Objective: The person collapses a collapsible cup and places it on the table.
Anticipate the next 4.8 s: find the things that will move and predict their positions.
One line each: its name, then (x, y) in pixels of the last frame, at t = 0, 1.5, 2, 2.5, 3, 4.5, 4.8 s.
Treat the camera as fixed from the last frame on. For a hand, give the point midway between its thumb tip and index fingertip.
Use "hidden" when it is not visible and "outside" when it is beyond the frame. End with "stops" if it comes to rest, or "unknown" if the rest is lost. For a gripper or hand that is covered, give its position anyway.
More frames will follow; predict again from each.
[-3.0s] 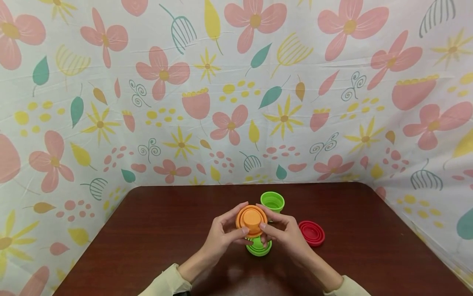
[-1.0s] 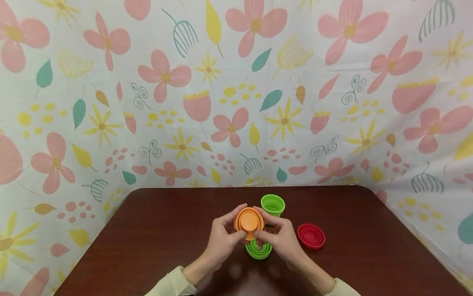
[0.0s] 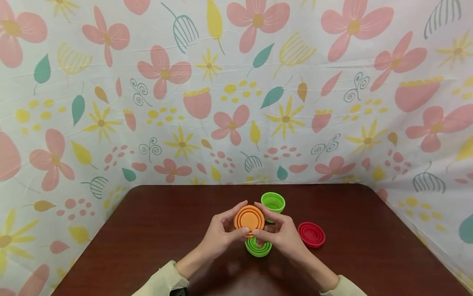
orange collapsible cup: (249, 220) (249, 219) (249, 223) (247, 223) (242, 220) (214, 217) (210, 219)
left hand: (256, 215) (253, 216) (253, 220) (252, 222) (247, 220) (217, 216) (211, 218)
right hand: (261, 217) (262, 220) (260, 222) (258, 222) (251, 220) (222, 216) (217, 219)

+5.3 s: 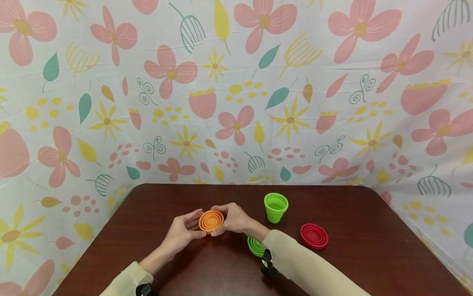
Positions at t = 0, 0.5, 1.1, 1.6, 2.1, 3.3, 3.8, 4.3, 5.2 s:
left hand: (212, 221) (211, 224) (210, 226) (210, 225) (210, 225) (244, 220) (257, 217) (267, 210) (277, 202)
right hand: (218, 221) (218, 225) (219, 227) (220, 228) (223, 227) (255, 226) (282, 220) (295, 209) (290, 204)

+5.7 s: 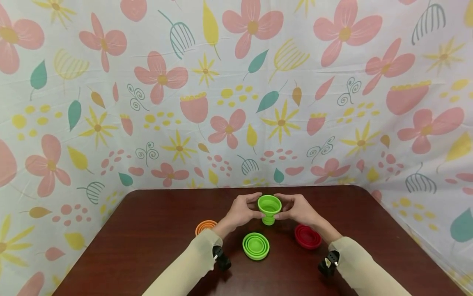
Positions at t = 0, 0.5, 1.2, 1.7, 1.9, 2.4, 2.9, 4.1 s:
green collapsible cup: (269, 209) (269, 209) (267, 208) (264, 209) (263, 210) (261, 211) (257, 214) (250, 225)
left hand: (272, 204) (272, 204) (270, 203) (267, 204) (265, 204) (262, 206) (259, 209) (250, 219)
right hand: (282, 205) (282, 205) (280, 205) (277, 206) (276, 207) (273, 209) (271, 212) (264, 218)

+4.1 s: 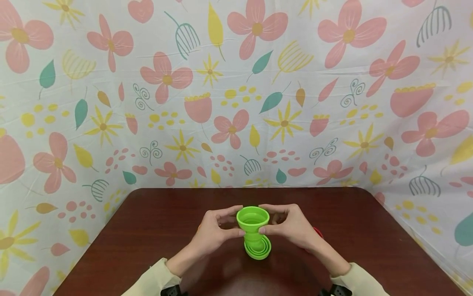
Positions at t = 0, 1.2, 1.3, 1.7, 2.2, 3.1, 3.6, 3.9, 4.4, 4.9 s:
green collapsible cup: (253, 224) (252, 232) (252, 232) (251, 234) (250, 235) (249, 238) (249, 239) (249, 238) (248, 235) (249, 234)
left hand: (252, 219) (251, 222) (251, 222) (251, 221) (250, 224) stops

